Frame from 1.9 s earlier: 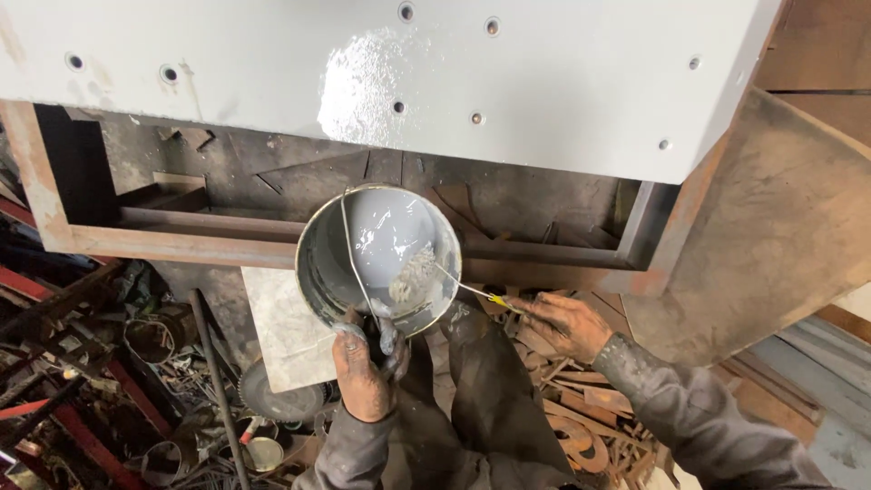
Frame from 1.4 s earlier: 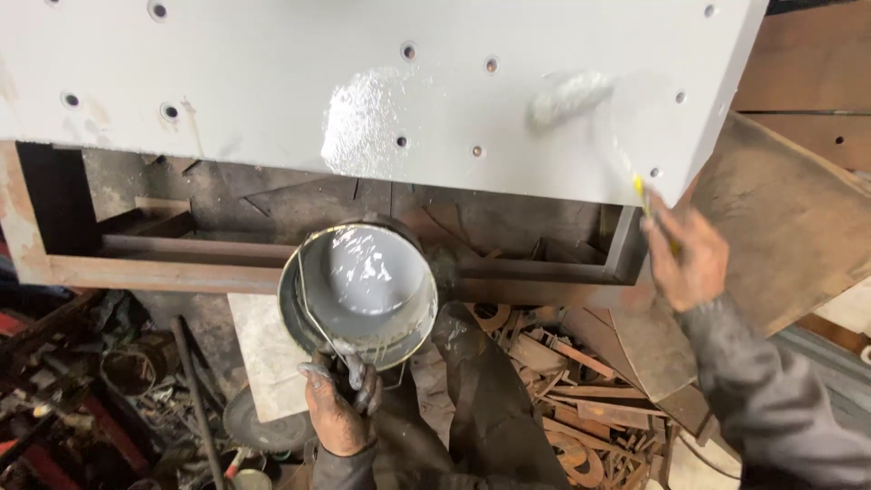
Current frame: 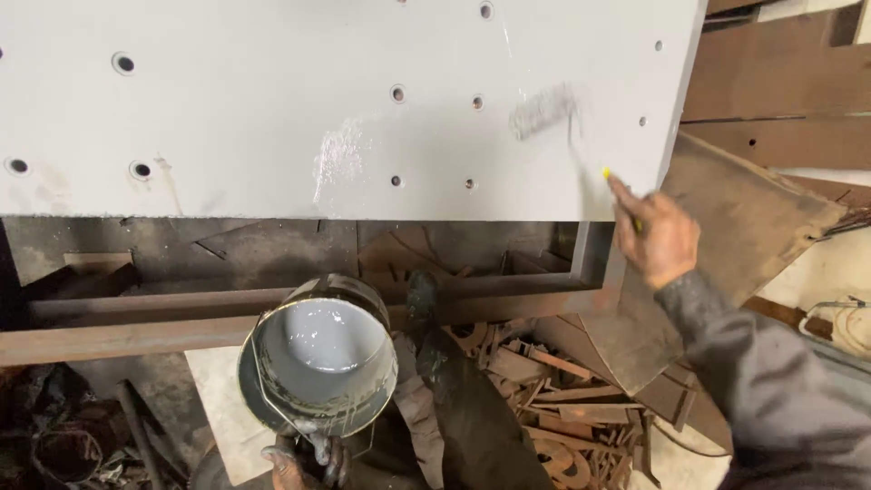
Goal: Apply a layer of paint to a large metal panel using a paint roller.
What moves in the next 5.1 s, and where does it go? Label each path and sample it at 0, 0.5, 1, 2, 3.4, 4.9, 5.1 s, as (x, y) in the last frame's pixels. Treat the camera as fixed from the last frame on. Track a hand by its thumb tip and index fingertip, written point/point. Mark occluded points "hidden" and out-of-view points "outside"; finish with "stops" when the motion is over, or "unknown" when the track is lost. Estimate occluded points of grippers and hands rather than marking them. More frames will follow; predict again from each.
metal can of grey paint: (318, 358) (308, 366) (292, 351) (208, 372) (171, 399) (135, 445) (96, 450)
paint roller with yellow handle: (588, 161) (566, 96) (519, 124) (413, 189) (351, 338) (296, 392) (277, 388)
left hand: (263, 451)/(307, 420) (270, 455)/(298, 424) (251, 457)/(272, 431) (139, 472)/(202, 438) outside/(167, 476) outside outside
right hand: (616, 191)/(612, 164) (618, 149)/(604, 117) unknown

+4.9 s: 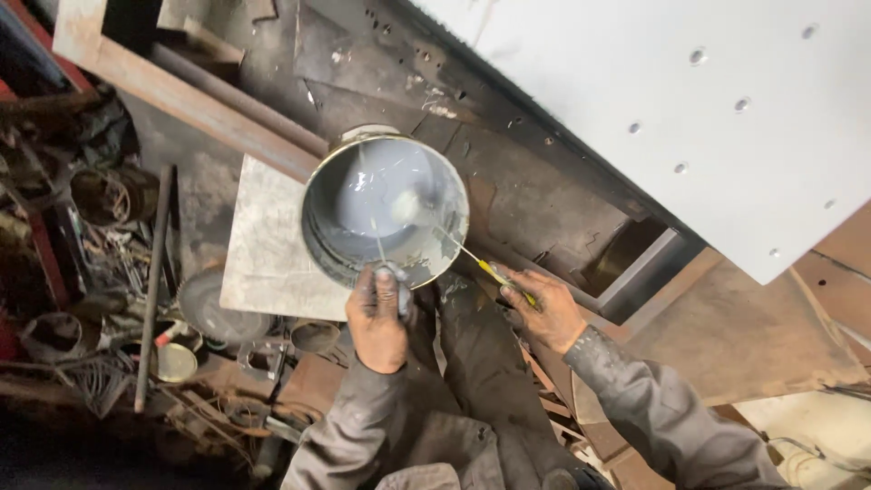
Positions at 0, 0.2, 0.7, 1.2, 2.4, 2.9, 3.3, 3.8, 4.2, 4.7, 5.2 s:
metal can of grey paint: (385, 210) (387, 193) (395, 181) (301, 141) (305, 170) (298, 161) (278, 136) (278, 130) (268, 136) (172, 108) (77, 61)
paint roller with yellow handle: (465, 250) (470, 237) (620, 193) hidden hidden (651, 126) (655, 157) (660, 191) outside outside outside
left hand: (385, 273)/(403, 277) (372, 254)/(393, 267) (354, 232)/(373, 245) (263, 184)/(284, 200) (279, 218)/(293, 234) (262, 210)/(279, 223) (243, 185)/(261, 200) (245, 176)/(260, 191) (225, 186)/(252, 198) (150, 163)/(175, 174) (49, 114)/(90, 122)
right hand: (505, 292)/(497, 266) (512, 289)/(507, 257) (637, 261)/(651, 236) outside (505, 16)/(501, 26) (687, 181)/(676, 153) unknown

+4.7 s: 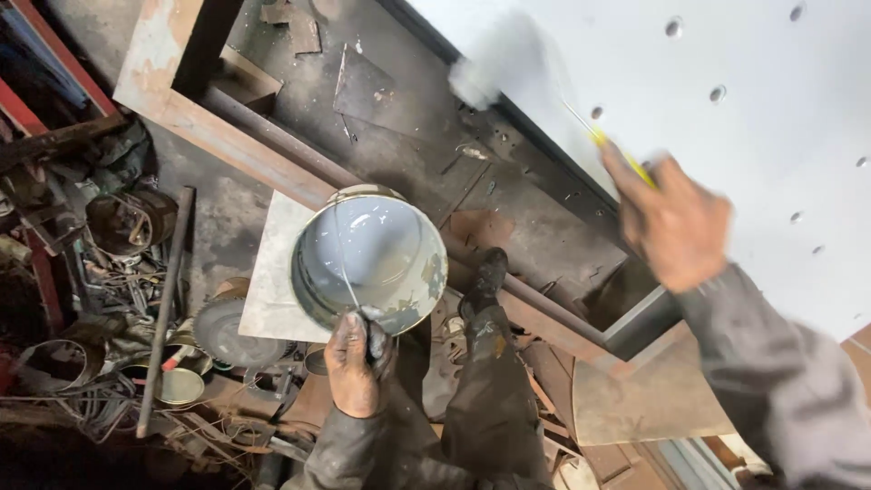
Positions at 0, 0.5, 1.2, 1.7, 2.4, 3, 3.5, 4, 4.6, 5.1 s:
metal can of grey paint: (369, 261) (313, 239) (342, 260) (346, 255) (492, 294) (592, 322) (582, 306) (614, 303) (656, 336) (593, 318)
paint roller with yellow handle: (572, 113) outside outside (564, 13) (739, 341) (625, 326) (537, 315) (574, 331) (598, 360) (827, 232)
left hand: (355, 319)/(374, 326) (296, 296)/(321, 295) (320, 310)/(346, 310) (320, 313)/(342, 311) (464, 350)/(474, 344) (609, 397)/(583, 368) (614, 402)/(599, 385) (597, 377)/(586, 379) (634, 394)/(629, 398) (560, 381)/(567, 387)
right hand: (625, 187)/(602, 142) (564, 51)/(526, 2) outside (602, 66)/(560, 20) (777, 419)/(771, 392) (574, 296)/(577, 280) (547, 322)/(543, 309) (618, 387)/(618, 349) (639, 405)/(649, 375) (825, 297)/(845, 267)

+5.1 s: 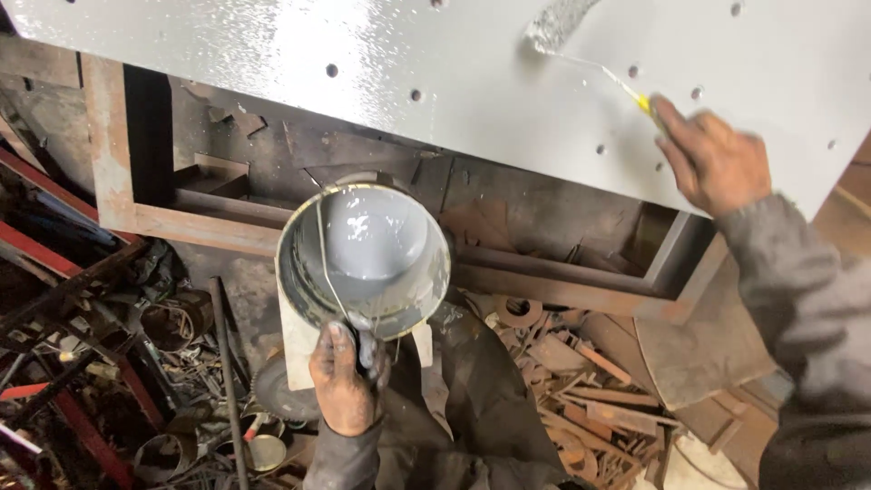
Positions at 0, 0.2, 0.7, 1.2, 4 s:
metal can of grey paint: (363, 259) (342, 269) (322, 270) (340, 259) (191, 233)
paint roller with yellow handle: (619, 83) (540, 7) (592, 96) hidden hidden
left hand: (335, 326)/(361, 331) (322, 334)/(350, 341) (296, 321)/(322, 326) (310, 322)/(331, 327) (160, 281)/(193, 285)
right hand: (658, 149)/(654, 110) (585, 54)/(568, 12) (637, 153)/(629, 110) (590, 63)/(601, 43) unknown

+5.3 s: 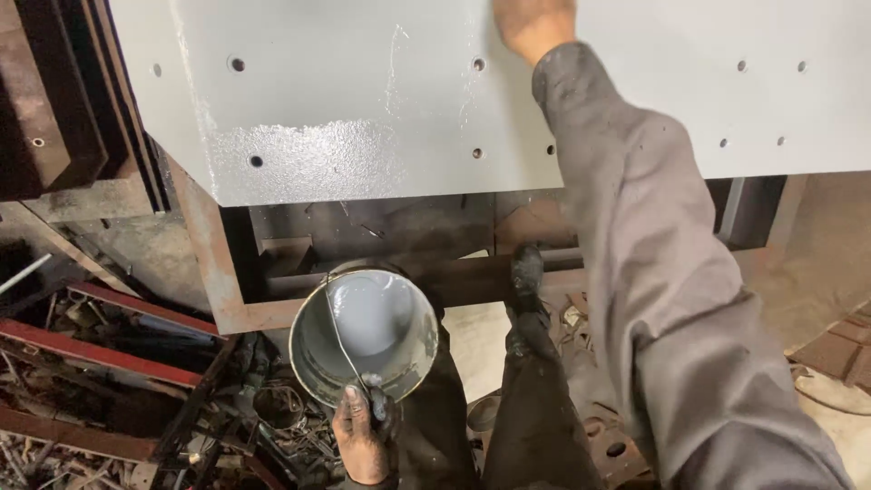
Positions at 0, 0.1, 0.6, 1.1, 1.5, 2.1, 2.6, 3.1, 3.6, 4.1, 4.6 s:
metal can of grey paint: (363, 336) (352, 342) (351, 339) (380, 340) (428, 337) (488, 328) (479, 327) (510, 314) (516, 313) (482, 330) (479, 327)
paint roller with yellow handle: hidden (475, 48) (479, 121) (482, 192) (625, 180) (495, 201) (761, 207) (735, 206) (707, 205) (657, 22) (673, 228)
left hand: (350, 388)/(370, 381) (339, 392)/(359, 384) (323, 401)/(349, 394) (351, 395)/(370, 390) (405, 390)/(418, 382) (462, 404)/(469, 396) (461, 378)/(470, 373) (490, 364)/(492, 359) (495, 357)/(504, 355) (470, 368)/(470, 366) (472, 374)/(476, 368)
right hand: outside/(510, 5) (477, 99)/(489, 57) (461, 31)/(474, 23) (519, 255)/(518, 214) (675, 210)/(649, 171) (572, 221)/(528, 203) (824, 253)/(805, 222) (745, 97)/(743, 94) (714, 258)/(724, 220) (651, 86)/(668, 49) (717, 324)/(729, 286)

